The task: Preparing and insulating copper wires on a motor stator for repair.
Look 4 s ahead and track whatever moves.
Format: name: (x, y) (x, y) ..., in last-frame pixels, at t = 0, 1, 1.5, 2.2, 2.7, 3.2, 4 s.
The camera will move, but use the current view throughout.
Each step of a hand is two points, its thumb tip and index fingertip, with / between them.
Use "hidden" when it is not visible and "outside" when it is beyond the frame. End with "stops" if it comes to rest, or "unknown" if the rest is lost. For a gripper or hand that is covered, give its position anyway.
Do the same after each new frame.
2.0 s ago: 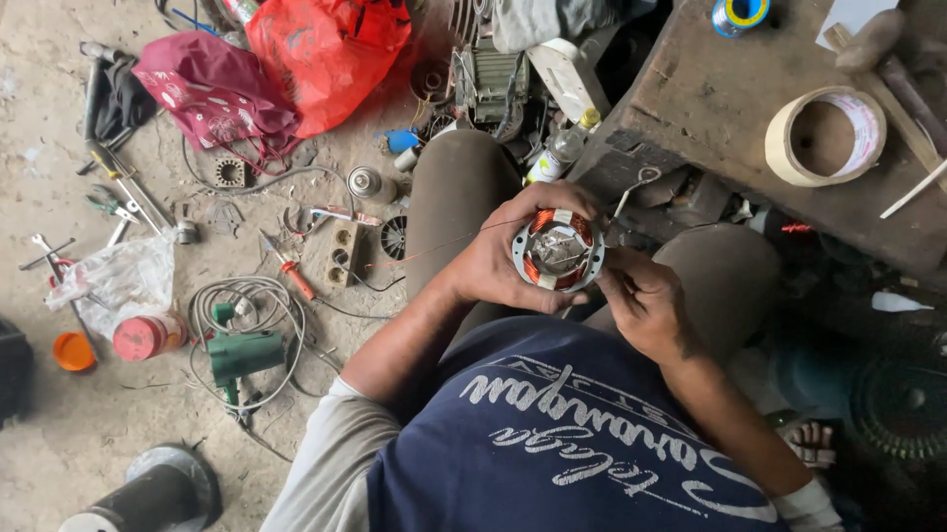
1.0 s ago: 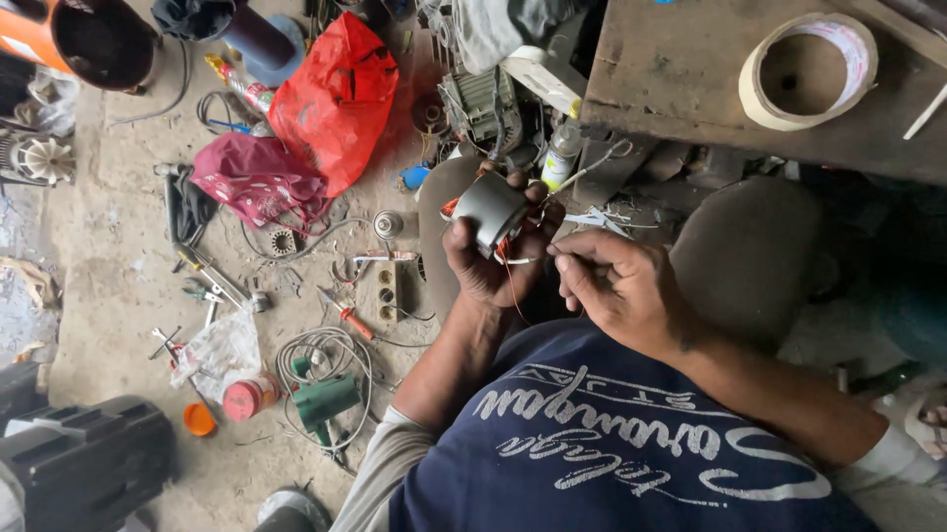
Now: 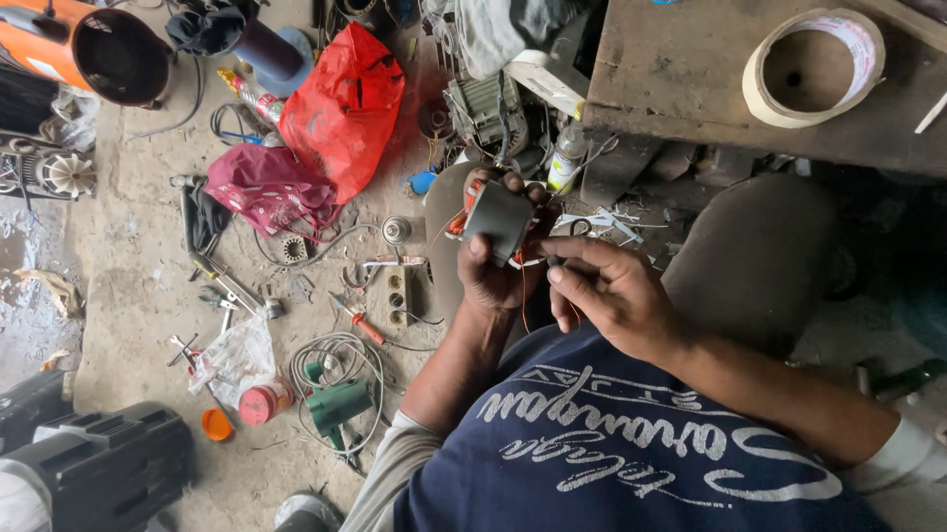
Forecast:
motor stator with copper windings: (497, 222) (512, 269) (514, 274) (517, 274) (534, 271) (519, 253) (528, 260)
left hand: (473, 233)/(489, 172) (536, 315)/(525, 231) (547, 303)/(525, 229) (548, 309)/(528, 230) (552, 300)/(541, 241) (551, 295)/(526, 222) (550, 298)/(536, 230)
right hand: (556, 275)/(536, 255) (589, 250)/(583, 243) (579, 251)/(587, 239) (590, 244)/(589, 223) (568, 289)/(557, 282) (558, 255)/(546, 235) (649, 194)/(641, 179)

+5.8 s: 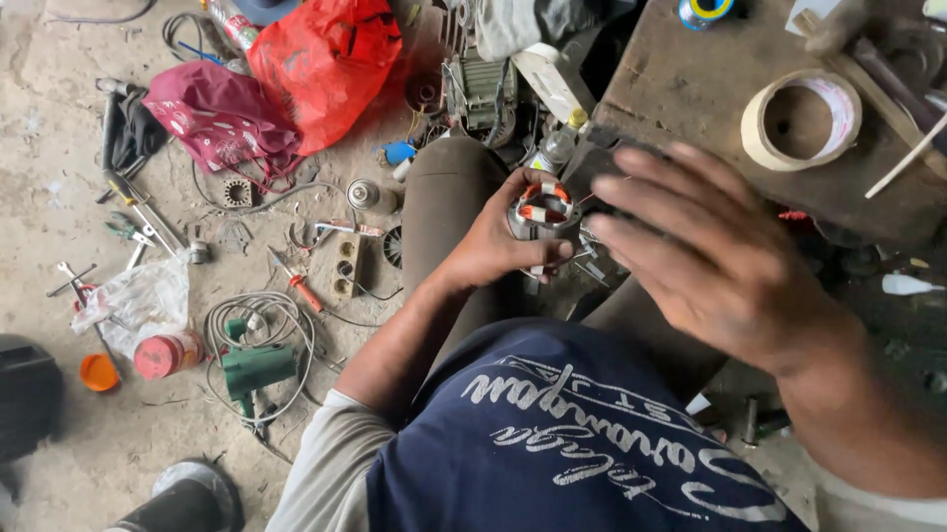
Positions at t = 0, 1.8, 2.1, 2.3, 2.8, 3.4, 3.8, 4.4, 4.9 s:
motor stator with copper windings: (543, 211) (481, 188) (483, 203) (516, 216) (531, 221) (558, 223) (582, 222) (635, 155) (672, 120)
left hand: (567, 249)/(557, 188) (514, 214)/(483, 145) (504, 193)/(470, 157) (535, 209)/(501, 175) (554, 204)/(523, 169) (579, 261)/(568, 183) (606, 261)/(605, 175) (622, 181)/(647, 108) (657, 190)/(701, 73)
right hand: (628, 240)/(614, 240) (675, 298)/(687, 305) unknown

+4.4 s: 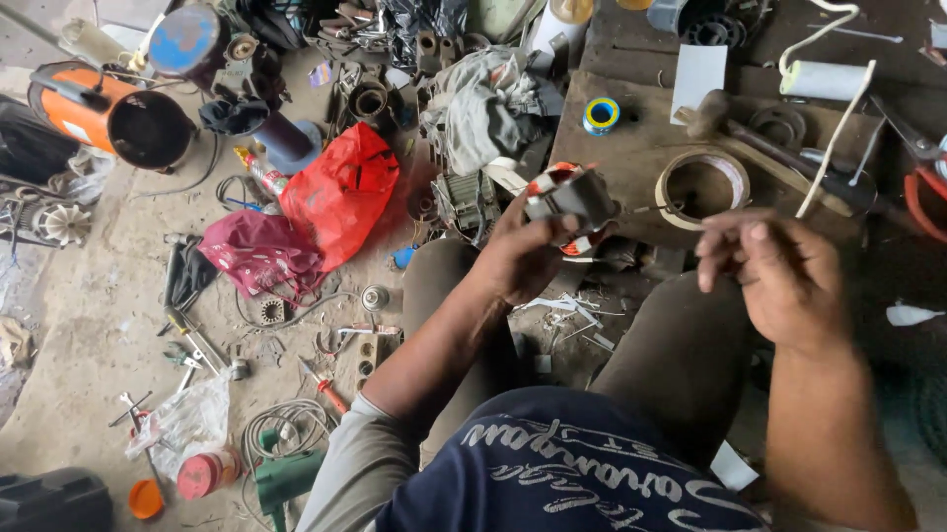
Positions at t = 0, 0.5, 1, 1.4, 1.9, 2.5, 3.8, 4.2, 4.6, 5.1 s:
motor stator with copper windings: (570, 207) (598, 179) (600, 187) (604, 182) (603, 173) (605, 161) (603, 167) stops
long white insulation sleeve: (833, 140) (833, 140) (856, 133) (900, 200) stops
left hand: (562, 227)/(572, 174) (603, 232)/(607, 143) (591, 236)/(603, 154) (599, 230)/(594, 153) (599, 217)/(586, 146) (620, 193)/(613, 156) (614, 181)/(610, 137) (616, 182)/(611, 137) (610, 182)/(607, 140) (594, 171)/(605, 133)
right hand: (754, 231)/(725, 230) (635, 243)/(646, 207) (772, 196)/(779, 186) (730, 203)/(727, 182) (675, 205)/(672, 199) (639, 191)/(638, 195) (654, 171)/(650, 176) (649, 168)/(645, 173) (652, 178)/(648, 181) (940, 259)/(941, 245)

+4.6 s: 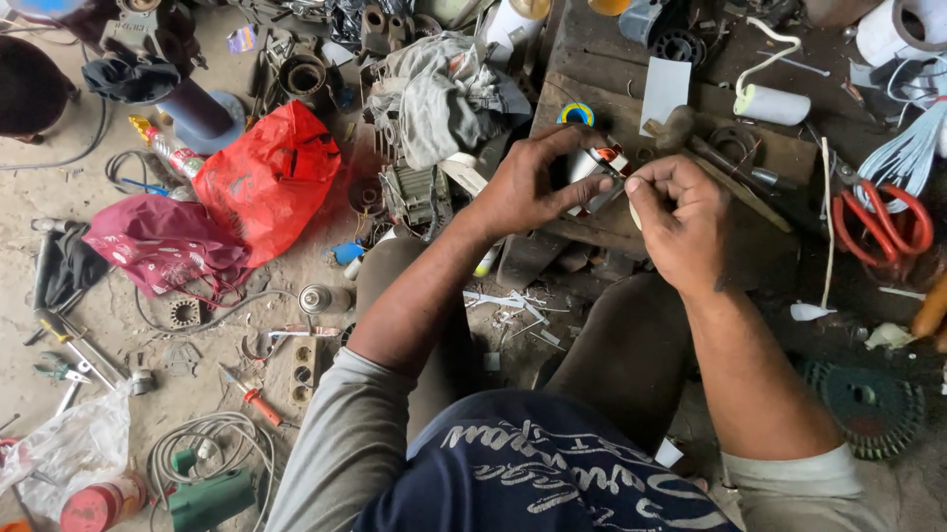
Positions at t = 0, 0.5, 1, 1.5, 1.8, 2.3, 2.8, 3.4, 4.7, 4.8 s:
motor stator with copper windings: (593, 173) (591, 171) (594, 170) (593, 170) (595, 173) (597, 175) (597, 174) (612, 174) (566, 190) (566, 191)
left hand: (604, 187)/(604, 144) (589, 175)/(603, 137) (599, 171)/(610, 134) (601, 175)/(610, 133) (603, 176)/(612, 133) (607, 182)/(614, 137) (608, 185)/(605, 145) (617, 182)/(610, 111) (576, 226)/(576, 152) (575, 225)/(576, 154)
right hand: (636, 187)/(632, 189) (864, 278)/(865, 266) outside (666, 173)/(658, 164) (644, 179)/(638, 171) (642, 178)/(636, 170) (659, 179)/(655, 180) (654, 157)/(648, 142) (600, 214)/(604, 212) (601, 214)/(604, 216)

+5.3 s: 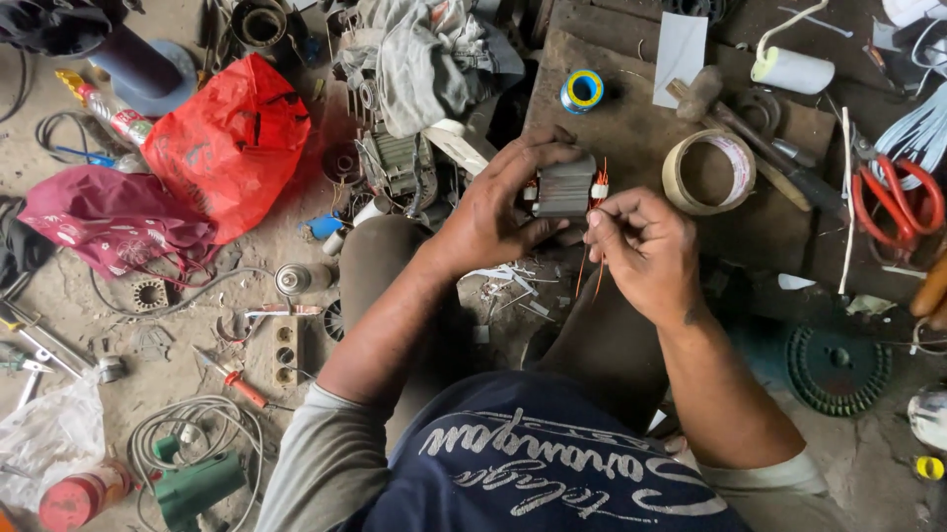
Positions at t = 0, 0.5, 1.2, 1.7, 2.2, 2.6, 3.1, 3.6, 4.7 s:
motor stator with copper windings: (565, 188) (582, 172) (599, 184) (599, 179) (598, 183) (603, 188) (626, 165) (613, 173) (591, 180)
left hand: (571, 221)/(577, 149) (560, 215)/(600, 151) (584, 220)/(586, 202) (605, 221)/(605, 187) (603, 229)/(615, 193) (606, 215)/(636, 177) (621, 174)/(617, 166) (629, 201)/(636, 192) (604, 217)/(619, 198)
right hand: (597, 213)/(597, 220) (630, 159)/(631, 160) (788, 105)/(794, 108) (650, 172)/(639, 159) (706, 106)/(695, 98) (681, 143)/(665, 118) (644, 177)/(646, 168) (639, 159)/(625, 151) (655, 98)/(641, 93)

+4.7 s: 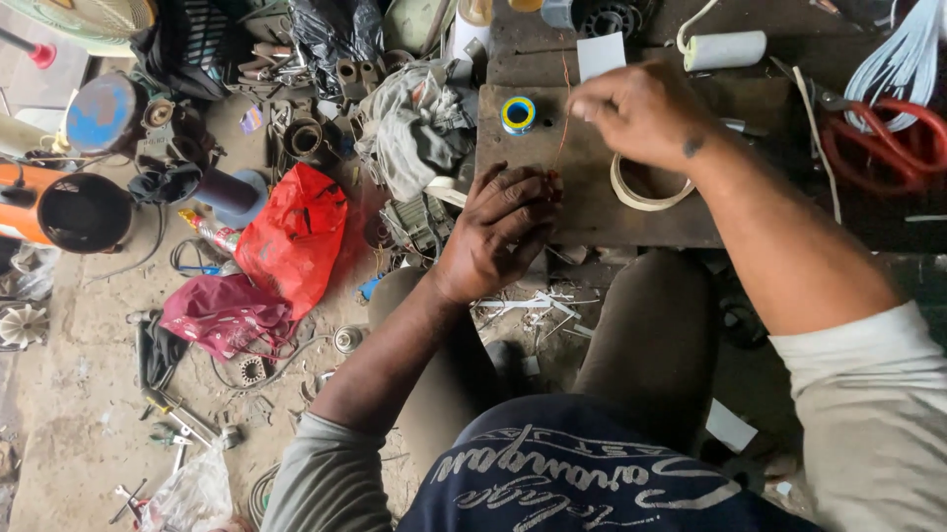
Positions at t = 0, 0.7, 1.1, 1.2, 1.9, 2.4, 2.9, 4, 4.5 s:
motor stator with copper windings: (530, 199) (534, 208) (510, 194) (524, 195) (550, 192) (547, 189) (536, 198) (556, 197) (560, 205)
left hand: (553, 229)/(557, 210) (560, 246)/(531, 173) (556, 235)/(488, 174) (568, 236)/(493, 175) (571, 237)/(520, 176) (570, 225)/(514, 187) (561, 235)/(504, 196) (548, 227)/(549, 209) (563, 233)/(559, 217)
right hand: (589, 110)/(575, 108) (627, 111)/(641, 129) (859, 60)/(843, 101) (680, 178)/(680, 151) (582, 212)/(552, 150) (561, 229)/(541, 255) (577, 235)/(561, 235) (599, 210)/(593, 218) (631, 239)/(615, 237)

